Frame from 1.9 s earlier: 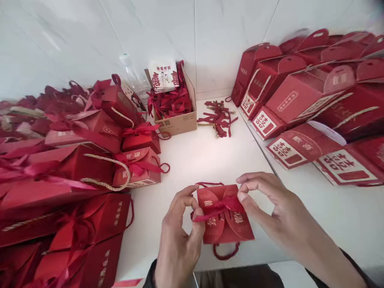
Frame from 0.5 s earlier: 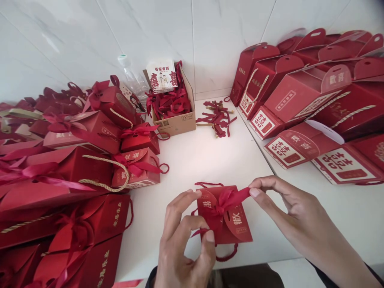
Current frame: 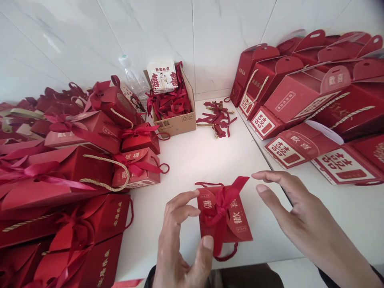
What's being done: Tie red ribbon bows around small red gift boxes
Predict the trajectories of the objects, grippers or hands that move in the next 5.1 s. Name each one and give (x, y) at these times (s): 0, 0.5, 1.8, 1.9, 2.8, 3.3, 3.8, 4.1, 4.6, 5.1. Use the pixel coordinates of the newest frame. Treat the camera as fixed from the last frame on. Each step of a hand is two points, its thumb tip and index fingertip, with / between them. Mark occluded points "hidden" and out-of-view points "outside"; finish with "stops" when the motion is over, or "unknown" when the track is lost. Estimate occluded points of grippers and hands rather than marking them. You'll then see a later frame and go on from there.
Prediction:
red satin ribbon: (221, 210) (217, 207) (218, 205) (218, 205) (220, 204) (220, 204) (224, 200) (226, 200) (226, 206) (224, 208)
left hand: (201, 228)/(200, 215) (202, 211)/(208, 212) (196, 204)/(204, 205) (195, 204)/(203, 205) (199, 213)/(206, 215) (195, 213)/(199, 215) (219, 205)/(222, 203) (222, 210)/(226, 209) (219, 210)/(224, 211) (205, 219)/(200, 200)
right hand: (256, 184)/(253, 178) (232, 191)/(230, 198) (235, 191)/(232, 198) (235, 191)/(232, 198) (248, 193)/(243, 184) (251, 191)/(244, 188) (232, 191)/(232, 194) (227, 188)/(223, 186) (231, 198)/(232, 209) (237, 194)/(233, 189)

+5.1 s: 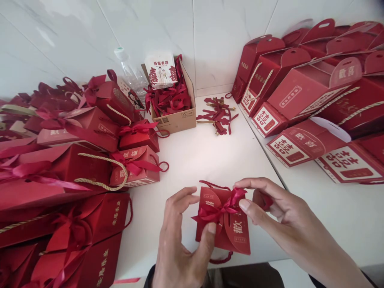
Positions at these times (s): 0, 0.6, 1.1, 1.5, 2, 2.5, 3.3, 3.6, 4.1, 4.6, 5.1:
small red gift box: (223, 219) (223, 220) (223, 221) (223, 221) (223, 222) (225, 223) (227, 226) (224, 224) (223, 227) (222, 230) (222, 226)
red satin ribbon: (225, 209) (223, 210) (221, 208) (220, 210) (219, 212) (218, 212) (233, 214) (229, 212) (224, 217) (223, 222) (220, 220)
left hand: (205, 220)/(200, 200) (184, 218)/(184, 207) (209, 214)/(213, 207) (212, 215)/(214, 211) (204, 207)/(208, 209) (201, 206)/(205, 207) (225, 217)/(229, 215) (218, 214)/(226, 217) (206, 223)/(208, 213) (199, 224)/(191, 207) (191, 217)/(189, 226)
right hand: (239, 194)/(235, 188) (250, 196)/(246, 193) (228, 192)/(221, 192) (228, 197)/(223, 198) (231, 204)/(230, 214) (231, 200)/(230, 211) (251, 218)/(247, 198) (255, 224)/(248, 212) (246, 207)/(238, 194) (229, 232)/(227, 190) (229, 223)/(227, 191)

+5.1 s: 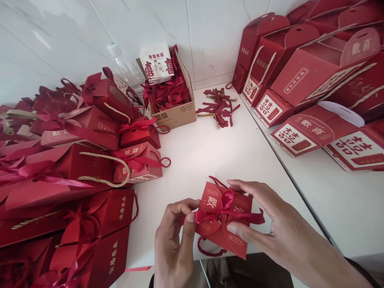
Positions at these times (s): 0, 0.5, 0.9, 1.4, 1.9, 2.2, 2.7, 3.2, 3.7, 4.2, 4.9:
left hand: (193, 211)/(192, 219) (196, 219)/(189, 204) (235, 238)/(217, 215) (211, 209)/(214, 210) (207, 209)/(213, 211) (204, 221)/(209, 210) (200, 216)/(206, 219) (203, 215)/(208, 221) (208, 218)/(210, 228) (202, 219)/(201, 227) (211, 221)/(212, 239)
right hand: (232, 215)/(229, 184) (232, 211)/(228, 182) (228, 196)/(221, 182) (239, 213)/(241, 222) (242, 203)/(240, 213) (243, 209)/(240, 188) (242, 212)/(238, 211) (242, 212)/(238, 213) (243, 208)/(239, 210) (246, 205)/(246, 200) (254, 204)/(250, 193)

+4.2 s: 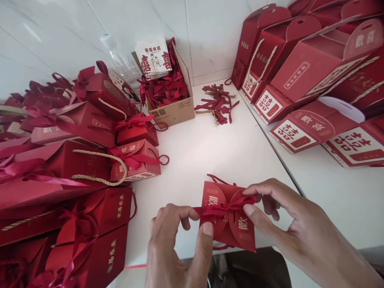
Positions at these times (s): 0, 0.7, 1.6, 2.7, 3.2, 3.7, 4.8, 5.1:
red satin ribbon: (226, 209) (227, 210) (223, 211) (227, 209) (226, 210) (227, 210) (223, 215) (223, 216)
left hand: (201, 217)/(200, 225) (210, 218)/(211, 236) (219, 220)/(217, 221) (204, 212)/(201, 213) (209, 211)/(207, 215) (197, 211)/(195, 206) (214, 224)/(220, 235) (217, 222)/(221, 234)
right hand: (246, 202)/(246, 196) (254, 201)/(250, 190) (232, 205)/(223, 205) (247, 198)/(246, 194) (241, 200)/(239, 202) (248, 200)/(248, 190) (230, 206)/(224, 213) (231, 208)/(223, 214)

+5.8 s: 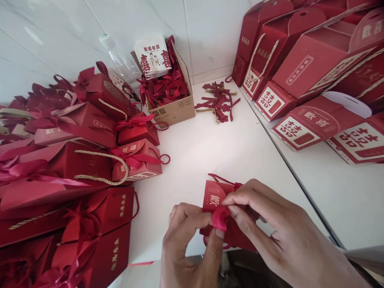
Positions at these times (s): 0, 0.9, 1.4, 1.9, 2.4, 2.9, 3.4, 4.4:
red satin ribbon: (224, 213) (230, 205) (231, 203) (230, 203) (229, 204) (228, 204) (225, 206) (224, 206)
left hand: (217, 221)/(225, 225) (228, 219)/(226, 205) (217, 209)/(226, 207) (218, 207)/(226, 206) (219, 207)/(227, 204) (219, 206)/(226, 204) (208, 217)/(206, 210) (192, 222)/(187, 215)
right hand: (232, 205)/(224, 210) (244, 196)/(244, 195) (249, 190)/(249, 198) (252, 187)/(254, 200) (240, 186)/(241, 198) (243, 191)/(238, 183) (240, 193)/(235, 186) (249, 191)/(242, 183)

